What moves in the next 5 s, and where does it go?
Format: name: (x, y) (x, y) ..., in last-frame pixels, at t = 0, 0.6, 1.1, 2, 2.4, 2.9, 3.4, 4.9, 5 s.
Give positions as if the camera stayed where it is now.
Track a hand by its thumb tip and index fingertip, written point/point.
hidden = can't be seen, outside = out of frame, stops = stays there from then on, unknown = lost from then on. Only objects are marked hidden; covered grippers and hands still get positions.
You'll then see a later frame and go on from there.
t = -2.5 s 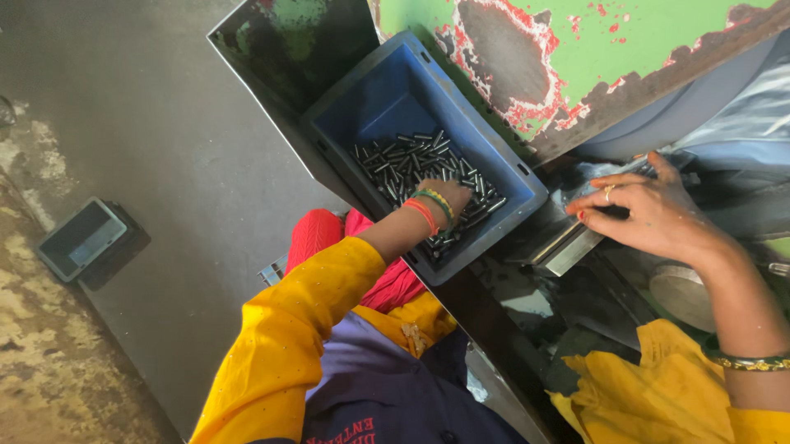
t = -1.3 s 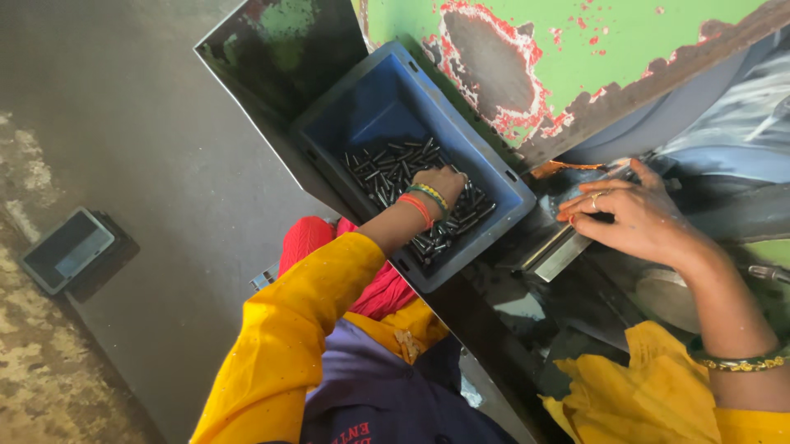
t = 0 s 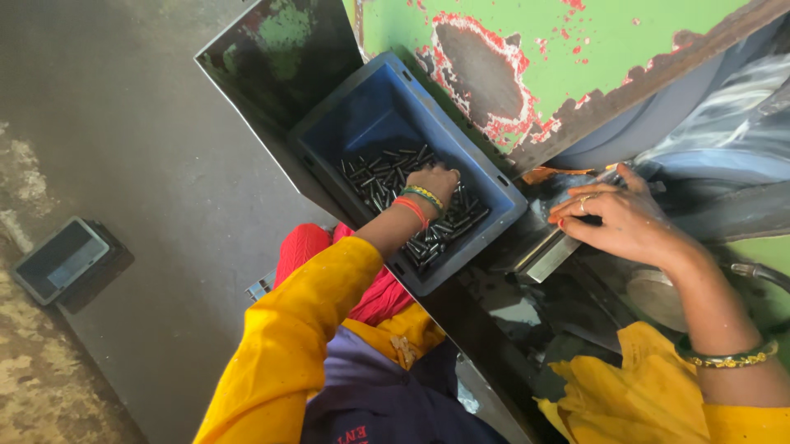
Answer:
small steel pin: hidden hidden hidden hidden hidden hidden hidden (471, 191) (512, 206)
left hand: (453, 197)/(456, 177) (438, 181)/(444, 177) (543, 244)/(548, 231) (450, 197)/(452, 193) (543, 235)/(544, 224) (448, 188)/(450, 177) (462, 187)/(453, 173) (465, 194)/(471, 183) (499, 215)/(506, 202)
right hand: (566, 227)/(557, 225) (570, 222)/(559, 221) (577, 212)/(563, 211) (575, 221)/(567, 218) (571, 212)/(562, 206) (567, 226)/(559, 221) (577, 214)/(564, 210) (577, 211)/(558, 207) (575, 208)/(558, 206)

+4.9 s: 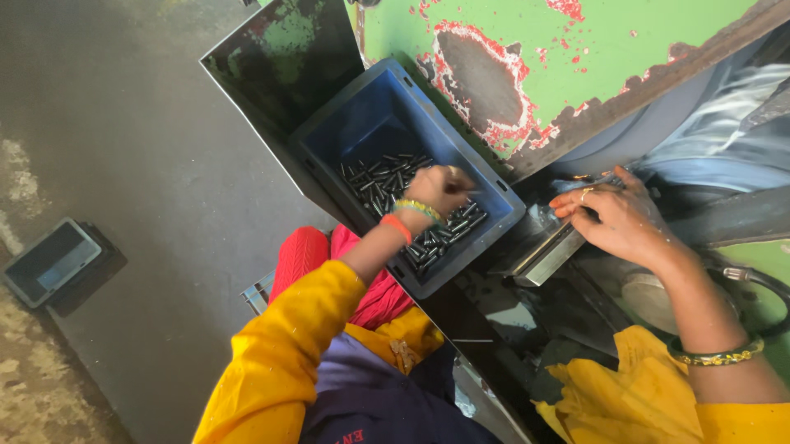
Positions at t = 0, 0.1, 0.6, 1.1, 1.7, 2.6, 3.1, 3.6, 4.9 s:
small steel pin: (472, 194) (512, 208) hidden hidden hidden hidden hidden hidden hidden
left hand: (466, 196)/(472, 185) (500, 217)/(507, 204) (500, 207)/(506, 199) (447, 201)/(449, 200) (483, 204)/(486, 189) (441, 198)/(449, 189) (479, 211)/(478, 202) (507, 208)/(518, 200) (528, 221)/(537, 212)
right hand: (575, 214)/(557, 210) (574, 211)/(557, 209) (566, 228)/(552, 219) (571, 221)/(556, 215) (577, 213)/(563, 210) (569, 221)/(553, 205) (576, 214)/(564, 208) (568, 229)/(552, 209) (565, 233)/(560, 213)

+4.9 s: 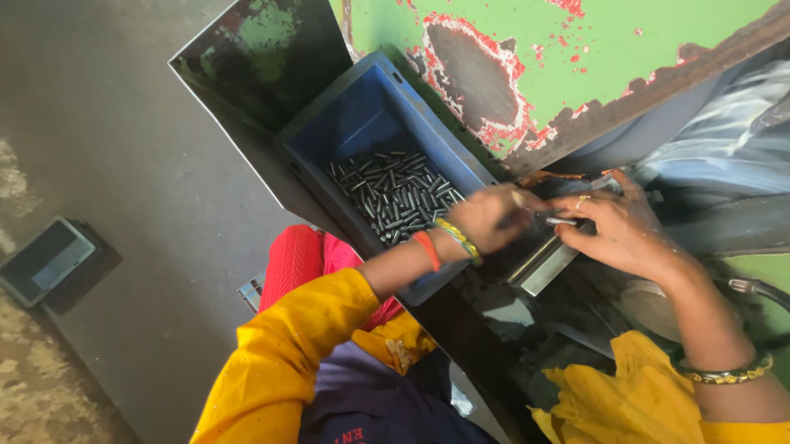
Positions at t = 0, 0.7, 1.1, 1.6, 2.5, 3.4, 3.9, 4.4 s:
left hand: (523, 219)/(532, 210) (469, 214)/(471, 207) (537, 240)/(545, 232) (419, 230)/(426, 224) (532, 220)/(553, 215) (490, 221)/(491, 206) (523, 217)/(540, 209) (420, 238)/(427, 224)
right hand: (561, 230)/(557, 209) (569, 225)/(563, 223) (549, 228)/(550, 218) (564, 226)/(554, 223) (555, 235)/(559, 220) (572, 216)/(564, 209) (560, 226)/(559, 216) (569, 215)/(565, 209)

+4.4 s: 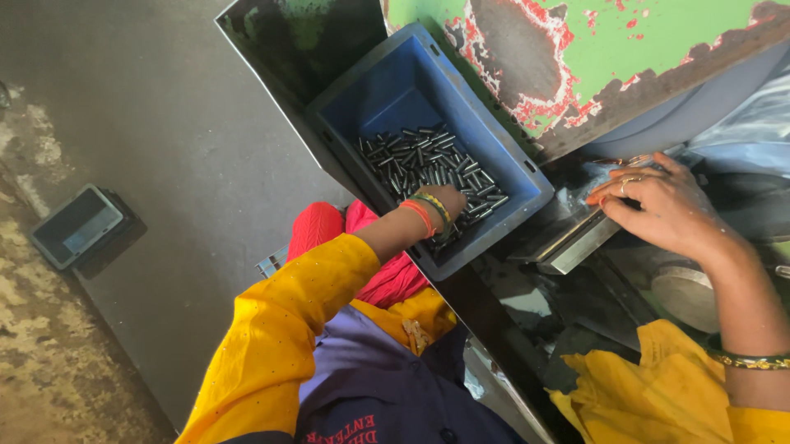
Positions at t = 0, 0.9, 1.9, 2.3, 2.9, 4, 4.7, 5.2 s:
left hand: (446, 221)/(454, 208) (579, 222)/(584, 201) (457, 212)/(464, 208) (458, 207)/(463, 205) (521, 194)/(520, 179) (450, 203)/(450, 203) (452, 234)/(452, 231) (448, 206)/(448, 207)
right hand: (606, 205)/(600, 199) (602, 199)/(598, 194) (610, 202)/(601, 197) (610, 199)/(604, 200) (613, 198)/(606, 194) (609, 198)/(602, 198) (593, 225)/(587, 218) (593, 224)/(581, 220)

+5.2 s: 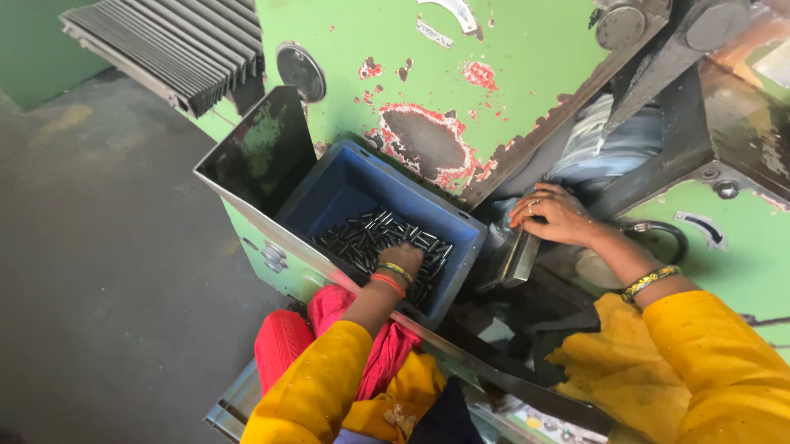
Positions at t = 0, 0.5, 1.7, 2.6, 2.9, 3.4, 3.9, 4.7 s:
left hand: (414, 256)/(413, 257) (518, 244)/(518, 232) (445, 236)/(446, 229) (412, 239)/(413, 232) (406, 240)/(402, 236) (468, 226)/(465, 219) (514, 218)/(509, 194) (437, 239)/(437, 230)
right hand: (525, 227)/(515, 227) (529, 206)/(516, 210) (532, 217)/(528, 218) (531, 219)/(522, 221) (530, 221)/(523, 222) (532, 217)/(524, 217) (527, 227)/(519, 216) (531, 219)/(524, 220)

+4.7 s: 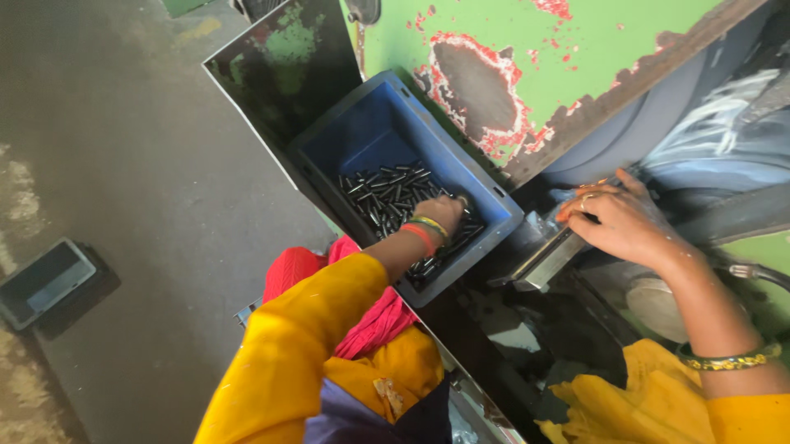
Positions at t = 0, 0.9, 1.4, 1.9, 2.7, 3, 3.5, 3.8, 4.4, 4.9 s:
small steel pin: hidden hidden hidden hidden hidden hidden (522, 228) (555, 236) hidden hidden
left hand: (457, 214)/(461, 205) (449, 209)/(456, 200) (446, 208)/(447, 201) (527, 235)/(529, 225) (452, 224)/(459, 211) (438, 222)/(439, 217) (519, 235)/(529, 222) (540, 246)/(554, 228) (424, 198)/(429, 187) (419, 231)/(409, 180)
right hand: (572, 221)/(565, 221) (571, 228)/(562, 227) (574, 222)/(566, 220) (568, 212)/(552, 212) (571, 229)/(564, 229) (574, 223)/(566, 223) (571, 224)/(566, 220) (571, 215)/(567, 220) (561, 236)/(556, 230) (572, 231)/(567, 226)

